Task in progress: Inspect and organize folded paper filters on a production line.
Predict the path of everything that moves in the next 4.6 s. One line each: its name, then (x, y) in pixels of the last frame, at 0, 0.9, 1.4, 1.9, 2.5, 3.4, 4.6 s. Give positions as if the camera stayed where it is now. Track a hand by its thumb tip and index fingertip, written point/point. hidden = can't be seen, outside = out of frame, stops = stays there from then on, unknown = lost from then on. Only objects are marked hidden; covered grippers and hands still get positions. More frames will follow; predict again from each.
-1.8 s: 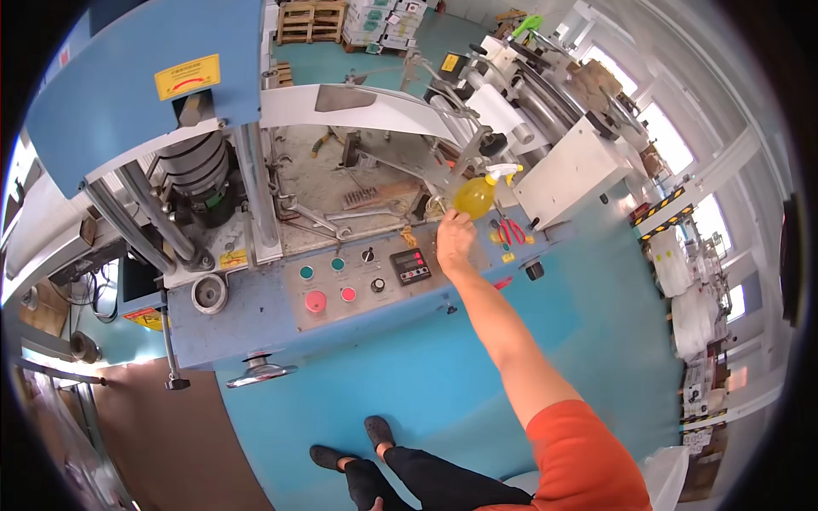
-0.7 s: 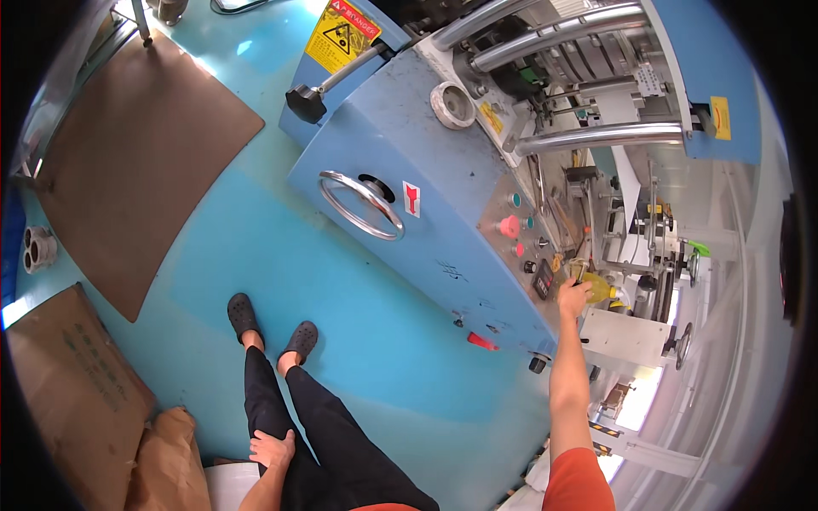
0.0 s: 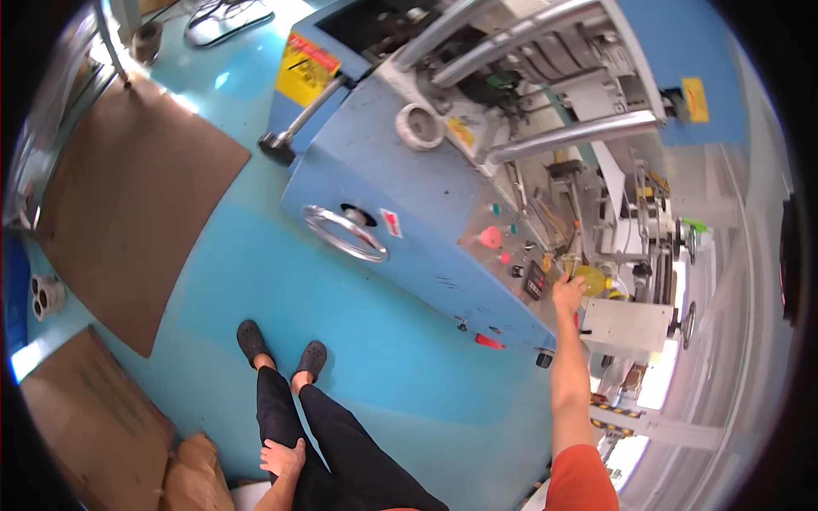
black adjustment knob: (569, 280) (523, 251) hidden hidden hidden hidden hidden
left hand: (302, 443)/(268, 447) (233, 339)/(211, 321) (96, 271)/(96, 276) unknown
right hand: (566, 273)/(579, 280) (359, 445)/(336, 451) (230, 295)/(235, 319) outside unknown

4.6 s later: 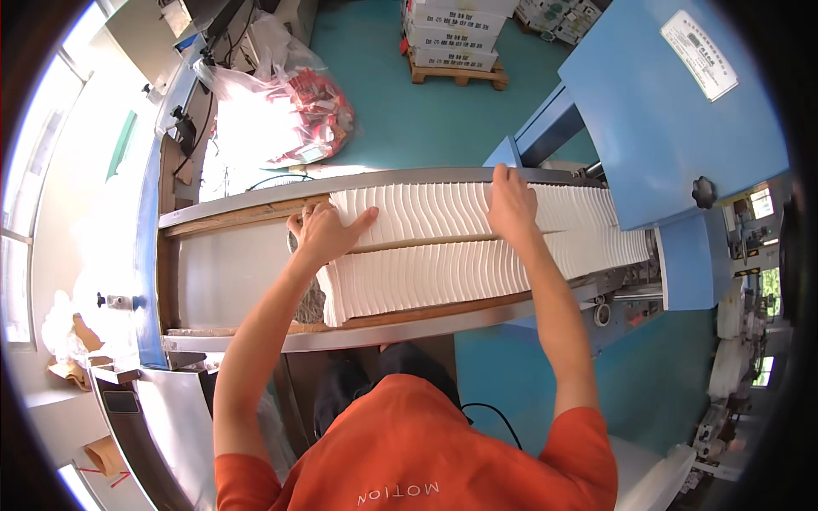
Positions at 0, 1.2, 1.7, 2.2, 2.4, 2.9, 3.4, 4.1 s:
stack of folded white paper filters: (415, 212) (168, 387) (186, 440) (191, 436) (184, 437) (187, 439) (183, 442) (175, 438)
tape-wrapped cylindrical weight: (297, 238) (323, 236) (323, 236) (323, 236) (323, 236) hidden hidden hidden
left hand: (375, 213)/(332, 233) (167, 411)/(160, 410) (186, 474)/(198, 478) (201, 487)/(206, 479) (188, 470)/(193, 469) (209, 494)/(209, 478) (186, 454)/(194, 475) (182, 432)/(177, 461)
right hand: (500, 198)/(502, 178) (183, 334)/(174, 314) (163, 389)/(173, 381) (171, 379)/(183, 369) (168, 389)/(176, 391) (166, 397)/(175, 393) (173, 407)/(178, 399) (169, 372)/(176, 370)

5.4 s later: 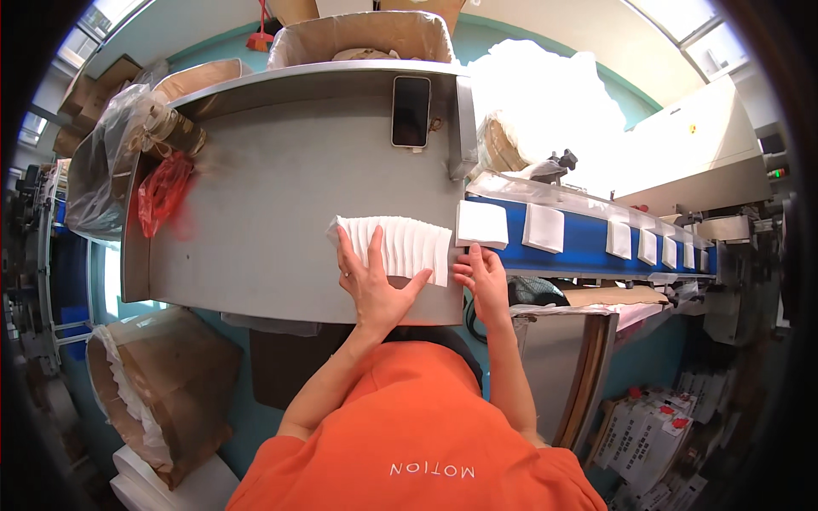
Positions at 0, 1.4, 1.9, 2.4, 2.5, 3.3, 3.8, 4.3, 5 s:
folded white paper filter packet: hidden hidden hidden hidden (447, 246) (560, 226) (560, 226) hidden hidden
folded white paper filter packet: hidden hidden hidden hidden hidden (446, 243) (553, 227) (611, 244) hidden
right hand: (474, 246)/(468, 249) (444, 248)/(442, 250) (439, 243)/(435, 246) (438, 240)/(433, 243) (440, 251)/(433, 254) (446, 252)/(440, 249) (438, 238)/(431, 230) (624, 250)/(622, 256) (447, 241)/(449, 242)

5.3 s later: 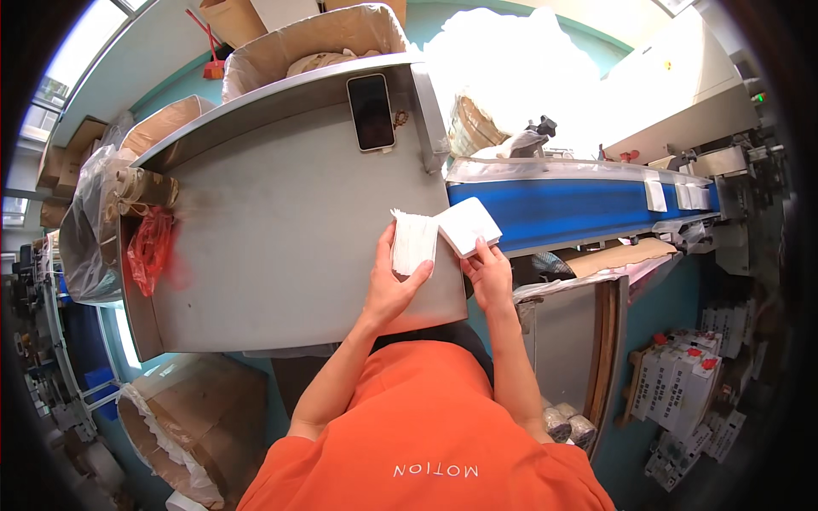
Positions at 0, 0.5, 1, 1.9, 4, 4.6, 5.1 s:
stack of folded white paper filters: (414, 243) (426, 242) (400, 231) (436, 148) hidden hidden hidden
folded white paper filter packet: (468, 226) (551, 201) (551, 201) hidden hidden hidden hidden
left hand: (425, 262)/(395, 223) (428, 257)/(409, 223) (387, 240)/(392, 223) (436, 159)/(410, 135) outside stops
right hand: (483, 236)/(471, 236) (468, 230)/(461, 237) (482, 238)/(495, 240) (483, 374)/(498, 367) outside stops

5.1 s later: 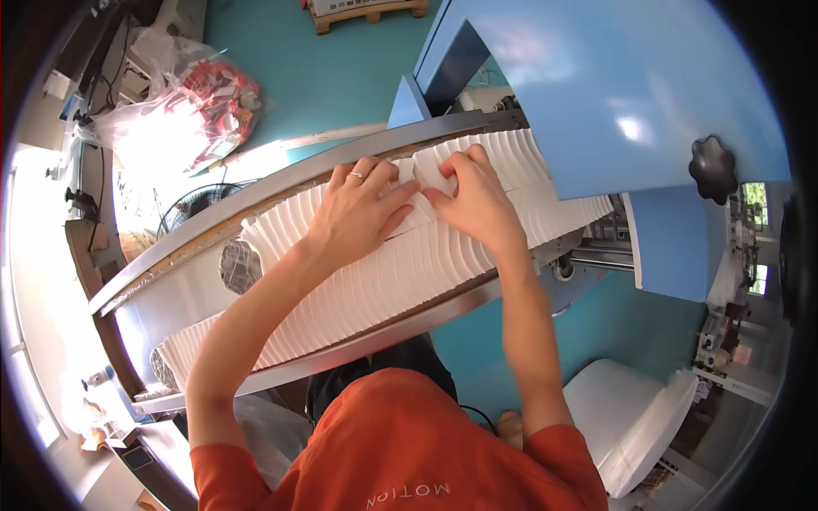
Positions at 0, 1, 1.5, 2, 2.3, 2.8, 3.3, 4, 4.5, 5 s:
folded white paper filter packet: (417, 192) (452, 264) (487, 189) (483, 181) stops
left hand: (404, 209)/(417, 189) (397, 246)/(432, 234) (405, 290)/(406, 261) (214, 378)/(202, 370) (355, 364)/(364, 357) (469, 419)/(468, 414) (555, 385)/(550, 381) (683, 291)/(684, 286) (758, 260)/(756, 272) (749, 207)/(747, 215)
right hand: (434, 191)/(449, 181) (496, 287)/(497, 250) (511, 218)/(518, 202) (348, 352)/(350, 338) (359, 414)/(366, 400) (502, 438)/(508, 431) (557, 416)/(554, 408) (649, 287)/(649, 280) (678, 256)/(678, 250) (690, 185)/(688, 182)

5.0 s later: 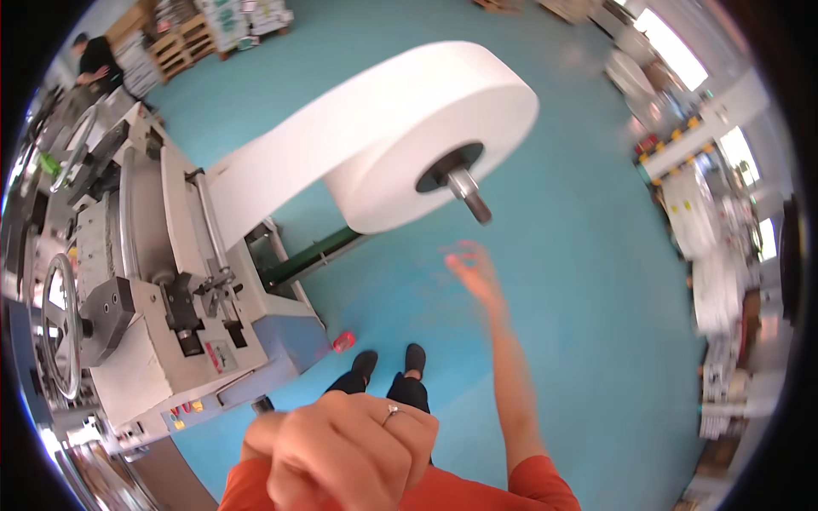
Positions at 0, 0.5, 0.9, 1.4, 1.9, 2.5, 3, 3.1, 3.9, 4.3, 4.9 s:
black adjustment knob: (129, 409) (129, 409) (129, 409) (129, 409) (141, 394) (153, 385) hidden hidden hidden hidden hidden
left hand: outside (469, 314)/(479, 315) (343, 486)/(356, 475) outside outside outside/(161, 509) (119, 507)/(117, 505) (99, 494)/(95, 490) unknown
right hand: (445, 262)/(459, 248) (470, 207)/(480, 209) (465, 211)/(484, 205) (158, 418)/(146, 395) (138, 376)/(145, 377) (147, 368)/(162, 369) (193, 462)/(206, 462) (172, 475)/(187, 479) unknown

